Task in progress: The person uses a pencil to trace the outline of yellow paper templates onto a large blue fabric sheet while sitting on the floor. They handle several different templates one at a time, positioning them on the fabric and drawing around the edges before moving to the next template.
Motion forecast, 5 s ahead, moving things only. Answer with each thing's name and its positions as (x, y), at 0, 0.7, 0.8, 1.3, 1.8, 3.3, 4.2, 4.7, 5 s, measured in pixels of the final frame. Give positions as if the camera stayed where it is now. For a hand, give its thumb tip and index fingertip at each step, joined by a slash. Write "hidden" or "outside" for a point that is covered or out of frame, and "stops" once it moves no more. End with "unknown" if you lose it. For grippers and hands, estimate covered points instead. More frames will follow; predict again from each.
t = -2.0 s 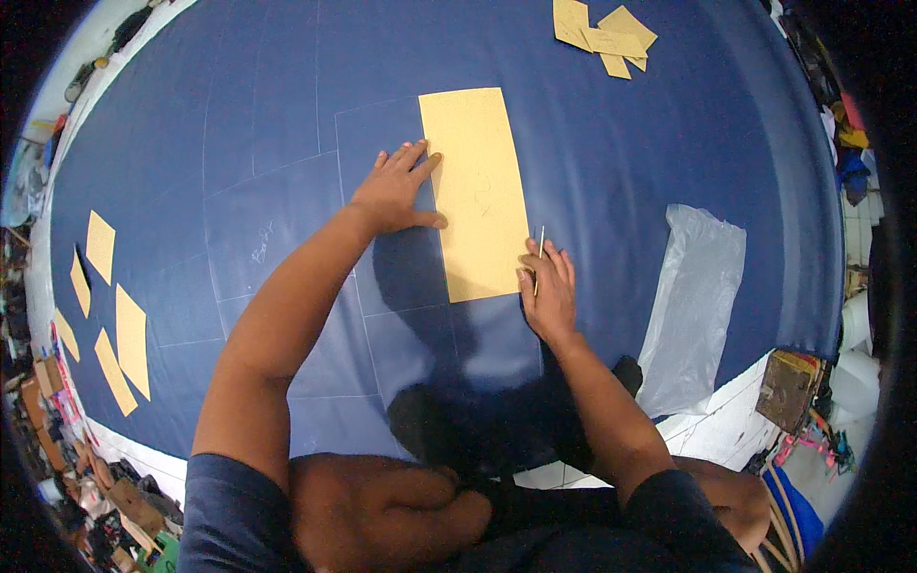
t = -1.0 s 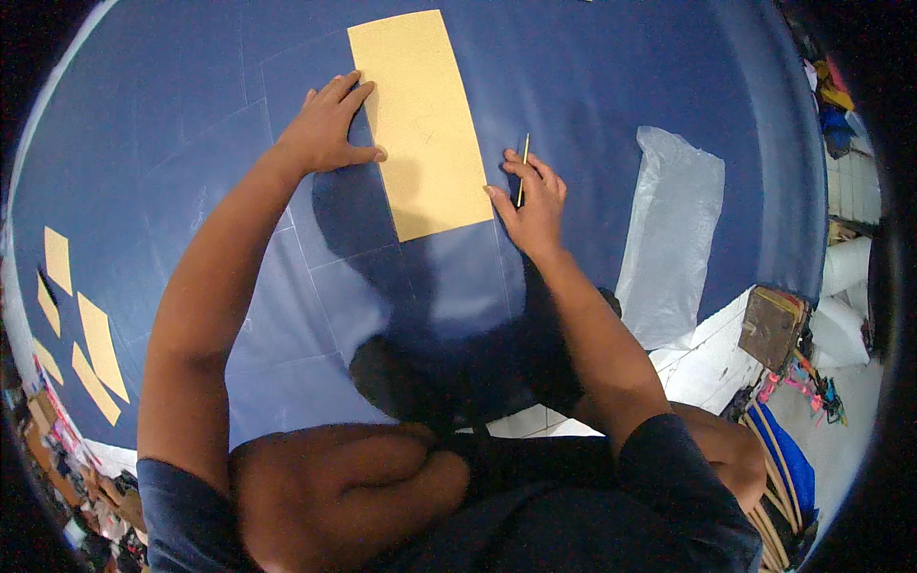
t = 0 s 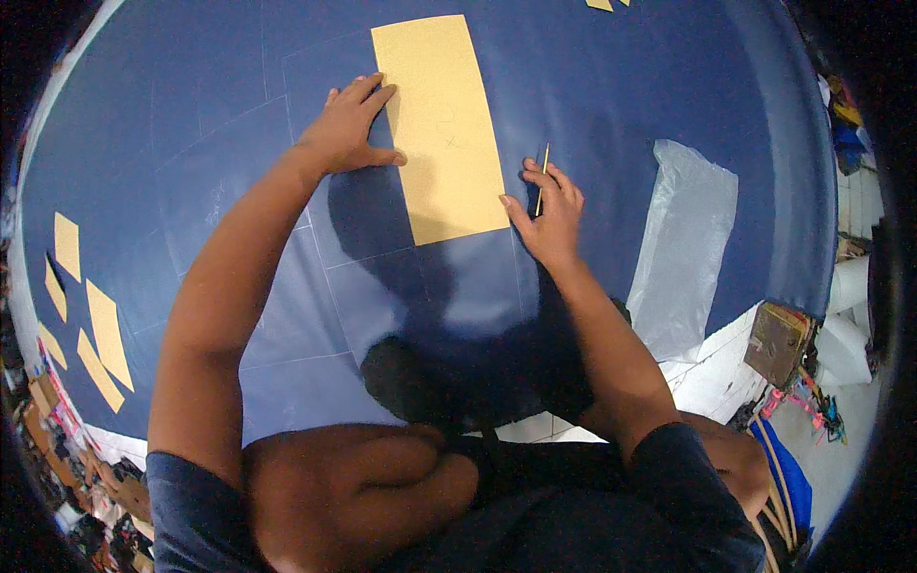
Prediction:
thin yellow pencil: (542, 179) (543, 181) (544, 182) (541, 178) (546, 182) (438, 16) (475, 48) (515, 233) (531, 196)
left hand: (395, 158)/(390, 84) (402, 165)/(395, 91) (402, 165)/(394, 90) (397, 163)/(395, 87) (413, 161)/(422, 88) (417, 164)/(439, 82) (407, 167)/(452, 76) (403, 159)/(452, 72) (399, 160)/(446, 75)

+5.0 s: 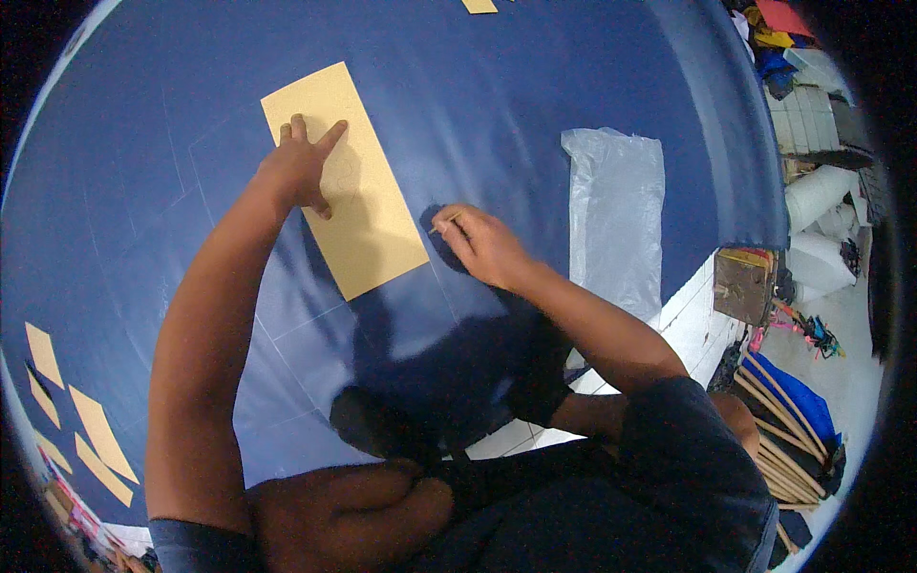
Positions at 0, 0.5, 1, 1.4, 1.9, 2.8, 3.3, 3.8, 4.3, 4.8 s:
large rectangular yellow paper template: (347, 182) (344, 175) (221, 109) (218, 61) (221, 64) (221, 64) (230, 64) (231, 66) (223, 69) (215, 61)
thin yellow pencil: (444, 225) (445, 220) (424, 164) (421, 151) outside outside (269, 26) (271, 31) (260, 41) outside
left hand: (316, 219)/(342, 123) (313, 212)/(320, 135) (232, 143)/(212, 127) (236, 99)/(216, 90) (348, 171)/(297, 169) (370, 208)/(307, 179) (368, 197)/(325, 165) (340, 197)/(323, 170) (267, 189)/(245, 193) (201, 163)/(181, 153)
right hand: (445, 225)/(442, 221) (433, 220)/(428, 208) (415, 178)/(412, 163) (413, 183)/(408, 166) (495, 3)/outside outside (264, 43)/(249, 41) (272, 49)/(251, 45) (259, 58)/(246, 53) (265, 13)/(241, 11)

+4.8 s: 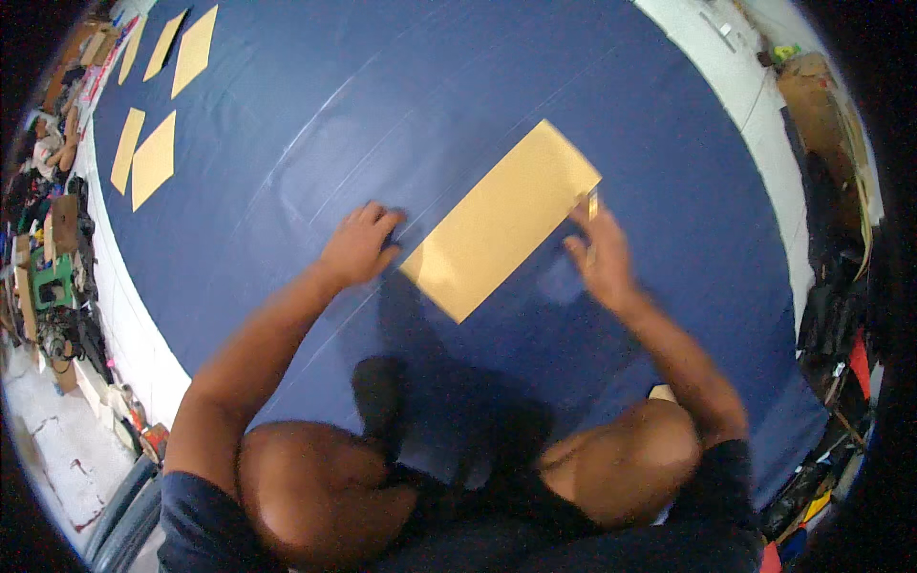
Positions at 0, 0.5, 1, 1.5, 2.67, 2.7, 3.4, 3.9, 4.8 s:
large rectangular yellow paper template: (502, 219) (501, 219) (504, 224) (505, 221) (503, 214) (502, 212) (499, 207) (540, 240) (555, 266)
thin yellow pencil: (593, 215) (508, 257) (512, 266) (515, 276) (517, 263) (516, 261) (512, 254) (558, 283) (565, 319)
left hand: (396, 256)/(401, 221) (428, 215)/(446, 184) (430, 244)/(453, 210) (427, 246)/(453, 217) (419, 233)/(447, 208) (418, 232)/(446, 207) (411, 226)/(442, 199) (418, 206)/(433, 182) (411, 203)/(420, 180)
right hand: (569, 244)/(572, 210) (476, 270)/(499, 237) unknown

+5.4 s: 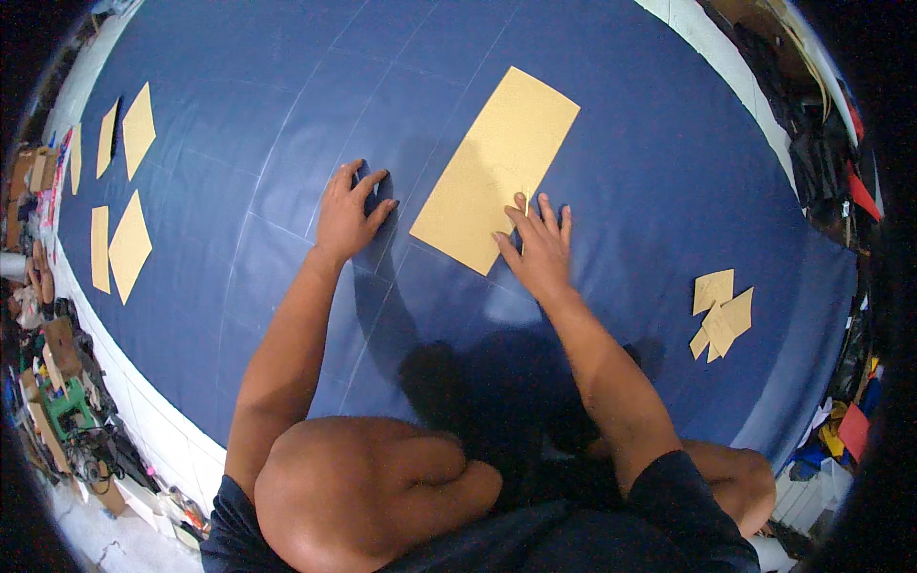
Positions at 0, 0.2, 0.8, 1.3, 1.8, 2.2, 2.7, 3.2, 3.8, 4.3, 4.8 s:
thin yellow pencil: (526, 219) (520, 218) (522, 216) (529, 223) (520, 217) (515, 218) (515, 219) (512, 217) (511, 212) stops
left hand: (392, 203)/(382, 171) (401, 208)/(389, 172) (413, 225)/(386, 174) (397, 213)/(374, 175) (403, 215)/(376, 173) (408, 224)/(377, 171) (405, 222)/(375, 173) stops
right hand: (499, 236)/(512, 209) (491, 234)/(504, 207) (495, 238)/(507, 210) (504, 244)/(515, 215) (495, 234)/(505, 205) (489, 233)/(500, 205) stops

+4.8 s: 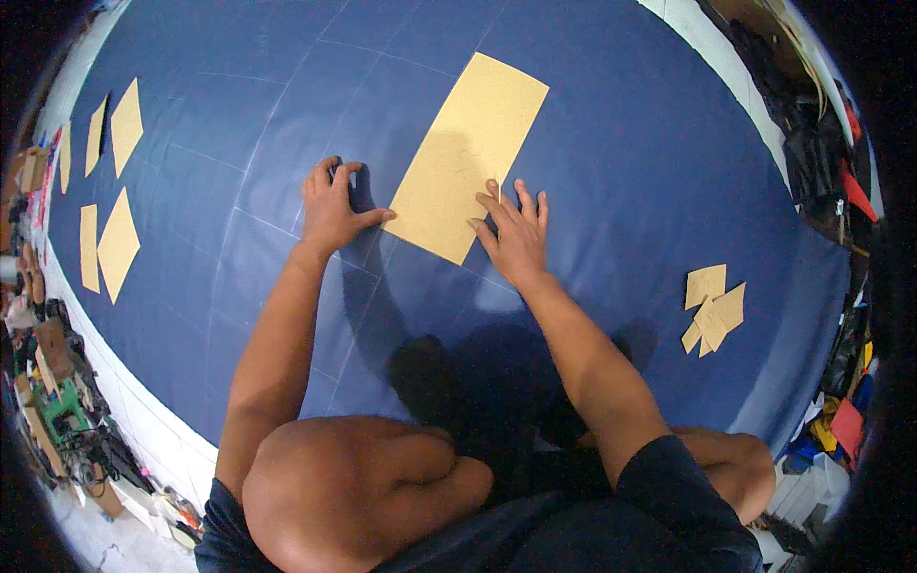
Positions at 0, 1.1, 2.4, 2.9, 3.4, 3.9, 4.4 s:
large rectangular yellow paper template: (466, 156) (467, 155) (464, 154) (465, 155) (486, 167) (482, 163) (479, 163)
thin yellow pencil: (499, 199) (499, 205) (499, 203) (499, 203) (520, 217) (518, 211) (515, 210)
left hand: (386, 215)/(357, 164) (387, 217)/(359, 165) (387, 221)/(359, 167) (387, 215)/(358, 165) (444, 278)/(447, 246) (469, 296)/(467, 247) (462, 295)/(460, 245)
right hand: (472, 223)/(481, 195) (473, 223)/(482, 197) (475, 224)/(482, 197) (474, 223)/(482, 196) (493, 238)/(501, 212) (494, 232)/(501, 205) (488, 231)/(496, 203)

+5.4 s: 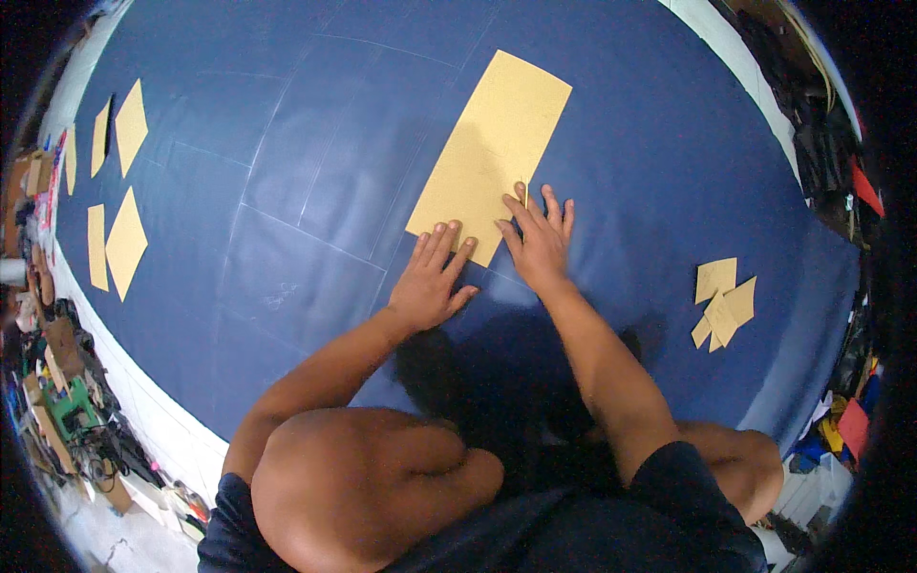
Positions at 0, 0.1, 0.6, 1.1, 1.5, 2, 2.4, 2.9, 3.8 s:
thin yellow pencil: (526, 205) (527, 205) (526, 203) (526, 204) (531, 204) (529, 181) (430, 203) (427, 211) (521, 50)
left hand: (474, 290)/(473, 238) (474, 290)/(472, 238) (477, 265)/(476, 225) (477, 252)/(485, 205) (483, 253)/(486, 205) (484, 254)/(482, 202) (489, 251)/(480, 233) (487, 243)/(483, 218) (490, 255)/(480, 183)
right hand: (499, 224)/(507, 198) (501, 224)/(508, 198) (499, 223)/(506, 196) (499, 226)/(507, 199) (504, 225)/(511, 198) (512, 175)/(512, 151) (415, 208)/(411, 204) (422, 218)/(421, 213) (510, 53)/(514, 53)

